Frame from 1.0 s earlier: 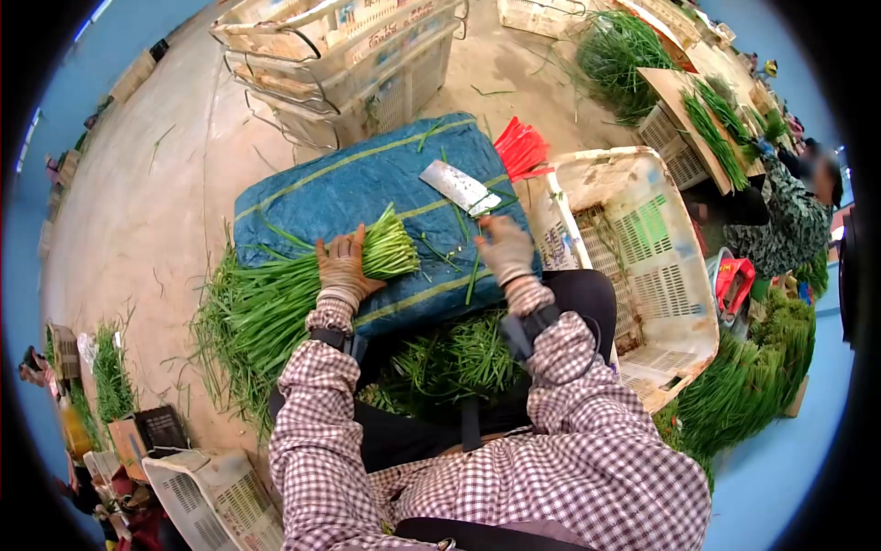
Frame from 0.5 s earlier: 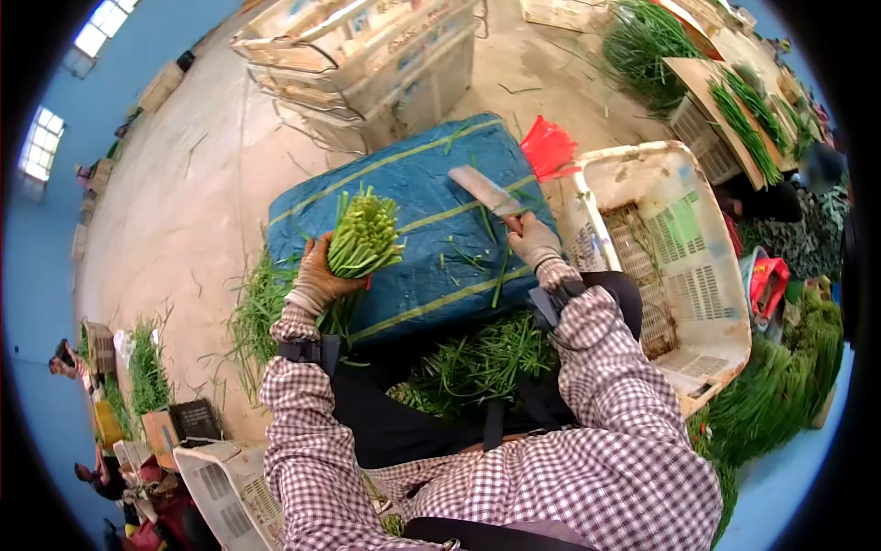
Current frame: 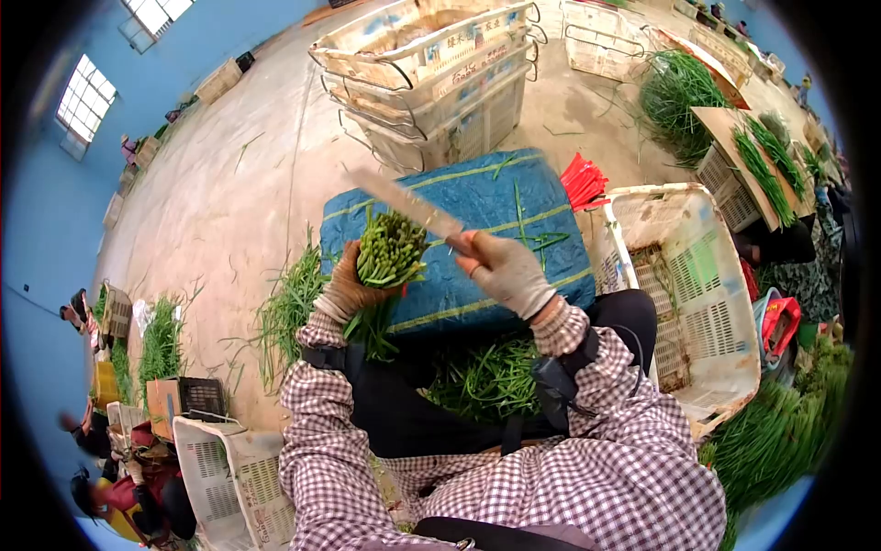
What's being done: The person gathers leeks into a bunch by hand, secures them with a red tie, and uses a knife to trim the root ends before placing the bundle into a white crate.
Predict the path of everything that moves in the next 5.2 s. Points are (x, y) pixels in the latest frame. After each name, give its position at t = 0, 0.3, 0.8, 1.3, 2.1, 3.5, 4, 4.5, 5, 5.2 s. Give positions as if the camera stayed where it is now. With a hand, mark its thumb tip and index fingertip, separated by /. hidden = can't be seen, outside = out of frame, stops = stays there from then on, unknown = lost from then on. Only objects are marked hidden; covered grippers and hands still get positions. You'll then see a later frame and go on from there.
bunch of leeks with red tie: (381, 269) (391, 271) (381, 262) (397, 273) (391, 275) (388, 281) (386, 275) (388, 270) (293, 281) (235, 363)
cleaver knife: (410, 207) (413, 225) (518, 195) (523, 227) (491, 263) (479, 253) (477, 240) (479, 227) (478, 282) (538, 250)
left hand: (356, 229)/(389, 228) (368, 234)/(392, 232) (416, 273)/(407, 224) (458, 290)/(450, 235) (465, 273)/(455, 240) (460, 284)/(447, 249) (461, 283)/(448, 247) (455, 288)/(443, 240) (305, 298)/(273, 269) (171, 393)/(169, 366)
right hand: (462, 254)/(467, 235) (466, 275)/(471, 254) (519, 257)/(526, 245) (533, 281)/(539, 258) (499, 294)/(507, 283) (489, 289)/(499, 290) (499, 270)/(509, 271) (506, 247)/(510, 246) (521, 281)/(519, 275) (563, 259)/(561, 251)

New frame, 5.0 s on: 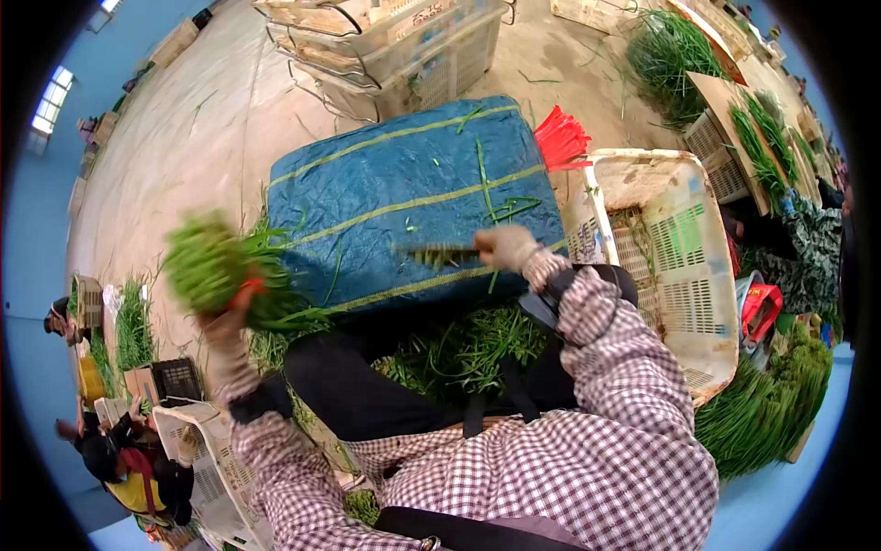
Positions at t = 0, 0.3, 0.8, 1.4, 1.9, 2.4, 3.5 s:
bunch of leeks with red tie: (231, 273) (188, 368) (196, 433) (209, 474) (224, 511) (228, 508) outside
cleaver knife: (438, 252) (506, 218) (458, 273) (376, 244) (460, 193) (482, 203) (478, 200)
left hand: (246, 291)/(210, 262) (135, 414)/(129, 384) (165, 488)/(158, 467) (190, 506)/(183, 486) (124, 529)/(116, 531) (234, 502)/(215, 514) outside
right hand: (486, 252)/(484, 244) (535, 231)/(533, 221) (502, 290)/(501, 277) (409, 249)/(406, 240) (489, 221)/(477, 204) (508, 216)/(517, 193) (503, 215)/(504, 196)

